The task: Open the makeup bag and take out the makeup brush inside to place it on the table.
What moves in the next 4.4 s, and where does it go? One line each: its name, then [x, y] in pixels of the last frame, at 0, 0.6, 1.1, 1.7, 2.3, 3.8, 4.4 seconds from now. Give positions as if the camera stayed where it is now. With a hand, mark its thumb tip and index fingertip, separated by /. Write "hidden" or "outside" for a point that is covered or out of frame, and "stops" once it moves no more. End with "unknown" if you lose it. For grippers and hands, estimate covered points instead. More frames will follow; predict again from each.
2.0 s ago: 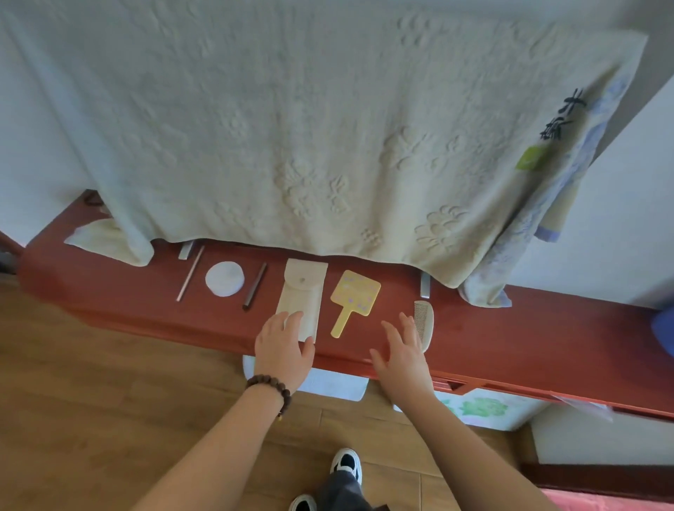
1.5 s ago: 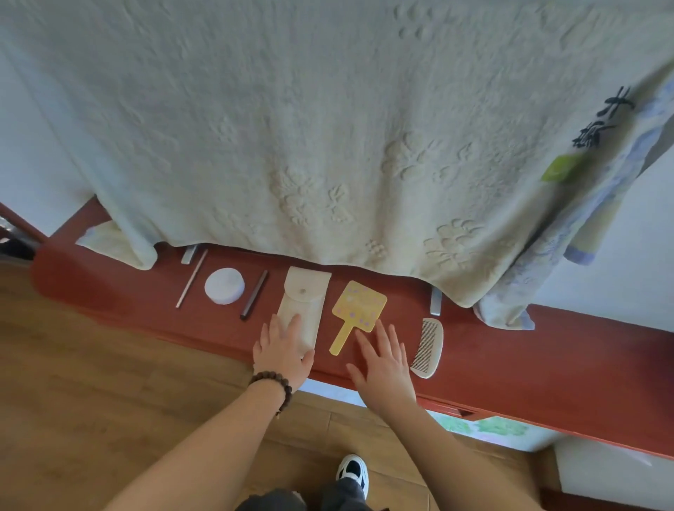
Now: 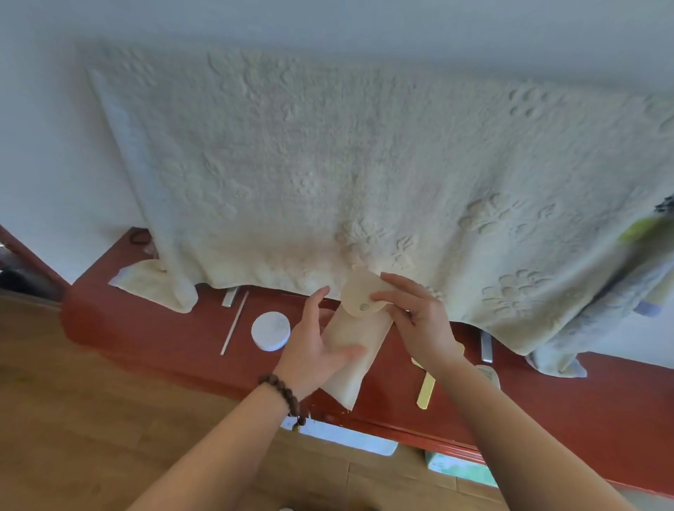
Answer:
cream makeup brush pouch: [356, 339] [345, 341] [329, 325] [303, 326] [264, 349] [284, 345] [267, 359]
makeup brush in clear sleeve: hidden hidden hidden [330, 279] [339, 286] hidden [312, 347]
makeup brush in clear sleeve: hidden hidden hidden hidden hidden [300, 300] [334, 295]
left hand: [367, 349]/[334, 290] [355, 343]/[346, 311] [333, 348]/[324, 314] [305, 345]/[292, 318] [268, 366]/[254, 344] [286, 364]/[273, 338] [270, 377]/[256, 355]
right hand: [389, 303]/[372, 294] [393, 263]/[384, 275] [375, 246]/[379, 237] [340, 249]/[351, 253] [346, 267]/[352, 270] [308, 274]/[315, 270] [341, 272]/[346, 273]

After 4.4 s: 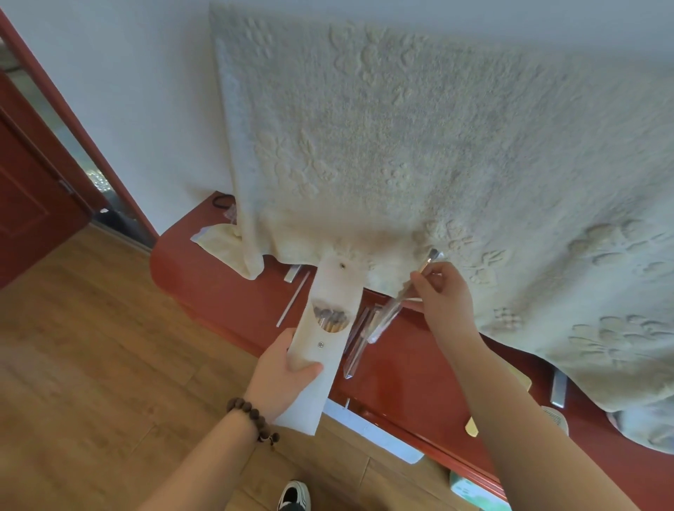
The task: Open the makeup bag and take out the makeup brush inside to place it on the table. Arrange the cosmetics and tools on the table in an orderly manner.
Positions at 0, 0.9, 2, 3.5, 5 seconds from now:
cream makeup brush pouch: [321, 345] [339, 340] [399, 338] [428, 372] [448, 373]
makeup brush in clear sleeve: [402, 297] [393, 332] stops
left hand: [322, 363]/[313, 338] [338, 360]/[331, 332] [420, 317]/[409, 300] [427, 367]/[420, 339] [334, 361]/[341, 336]
right hand: [413, 274]/[419, 276] [388, 257]/[383, 255] [424, 297]/[407, 284] [441, 369]/[441, 339] [347, 358]/[360, 328]

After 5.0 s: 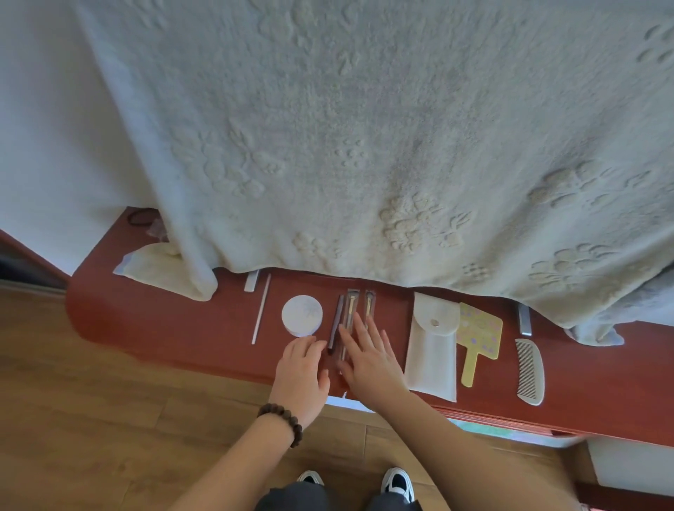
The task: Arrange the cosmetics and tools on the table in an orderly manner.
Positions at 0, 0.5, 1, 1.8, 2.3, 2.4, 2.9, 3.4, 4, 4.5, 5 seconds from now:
dark cosmetic pencil: [336, 323] [336, 323] [362, 311] [357, 327] [337, 320] [339, 315] [345, 313] [345, 312] [329, 306] stops
short dark pencil cap: hidden hidden hidden [363, 300] [365, 290] [366, 292] [365, 321] stops
left hand: [326, 363]/[325, 334] [346, 343]/[349, 319] [354, 327]/[348, 312] [350, 342]/[359, 341] [342, 343]/[343, 332] [342, 345]/[344, 328] [349, 341]/[337, 329] [356, 345]/[336, 338] [283, 329]/[278, 316] [299, 336]/[273, 293] [313, 332]/[293, 289]
right hand: [338, 354]/[342, 320] [355, 358]/[365, 326] [369, 357]/[374, 324] [367, 298]/[355, 287] [366, 292]/[363, 279] [358, 303]/[362, 281] [359, 331]/[361, 310] [358, 334]/[362, 308] [298, 333]/[303, 293] [280, 326]/[293, 292] [295, 325]/[298, 293]

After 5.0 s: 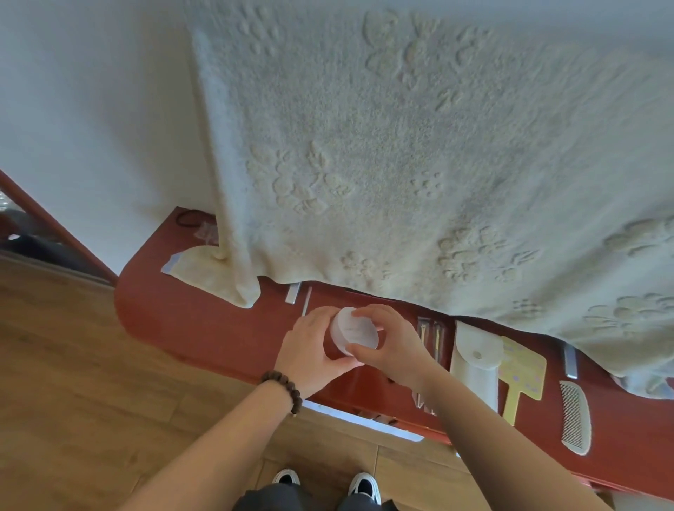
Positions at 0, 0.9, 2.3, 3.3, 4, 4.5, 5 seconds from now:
thin pale pink cosmetic pencil: [306, 305] [306, 305] [309, 338] [283, 337] [304, 320] [313, 325] [313, 325]
small pale pink pencil cap: hidden hidden hidden [340, 302] [316, 325] [321, 330] [321, 330]
left hand: [365, 356]/[345, 309] [351, 359]/[340, 319] [308, 340]/[305, 338] [286, 338]/[285, 341] [303, 337]/[296, 329] [310, 336]/[299, 320] [332, 370]/[317, 323]
right hand: [347, 346]/[350, 314] [353, 295]/[376, 317] [351, 325]/[353, 307] [337, 296]/[338, 286] [309, 336]/[316, 309] [318, 335]/[328, 303] [340, 349]/[378, 323]

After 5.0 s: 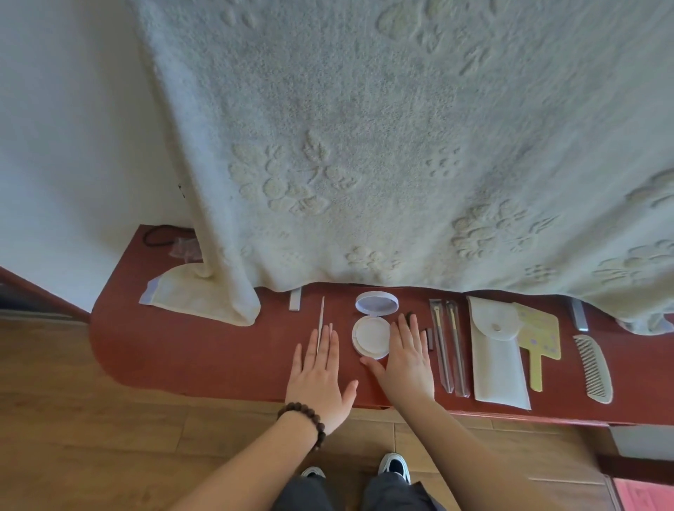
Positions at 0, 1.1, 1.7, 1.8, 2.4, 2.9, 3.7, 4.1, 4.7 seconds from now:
cream makeup brush pouch: [498, 352] [498, 352] [498, 352] [498, 352] [491, 344] [463, 341] [471, 342] stops
makeup brush in clear sleeve: [441, 346] [441, 346] [429, 337] [426, 336] [417, 339] stops
makeup brush in clear sleeve: [458, 349] [458, 349] [448, 325] [440, 324] [437, 337] stops
white comb: [594, 369] [594, 369] [594, 369] [594, 369] [594, 369] [594, 369] [594, 369] [565, 354] [559, 343]
left hand: [356, 374]/[331, 328] [366, 368]/[341, 324] [426, 389]/[419, 341] [429, 390]/[419, 343] [463, 401]/[447, 349] [468, 403]/[443, 345] [496, 407]/[477, 349] [495, 405]/[475, 348] [495, 398]/[475, 347]
right hand: [360, 350]/[392, 314] [367, 355]/[392, 320] [414, 342]/[428, 319] [413, 339]/[422, 314] [475, 372]/[492, 339] [454, 368]/[468, 331] [544, 367]/[554, 333] [558, 373]/[568, 346] [544, 362]/[560, 336]

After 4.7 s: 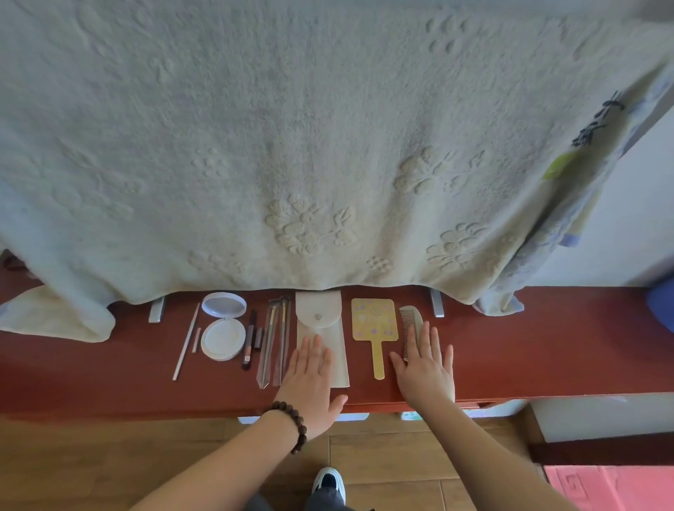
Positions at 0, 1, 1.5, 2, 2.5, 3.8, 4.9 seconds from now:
left hand: [344, 387]/[329, 340] [345, 362]/[331, 319] [300, 395]/[285, 349] [291, 418]/[272, 366] [282, 405]/[264, 353] [222, 385]/[210, 342] [296, 403]/[293, 352]
right hand: [394, 348]/[413, 323] [356, 356]/[370, 324] [298, 364]/[306, 329] [278, 352]/[278, 320] [274, 355]/[280, 322] [248, 343]/[265, 307] [307, 358]/[318, 322]

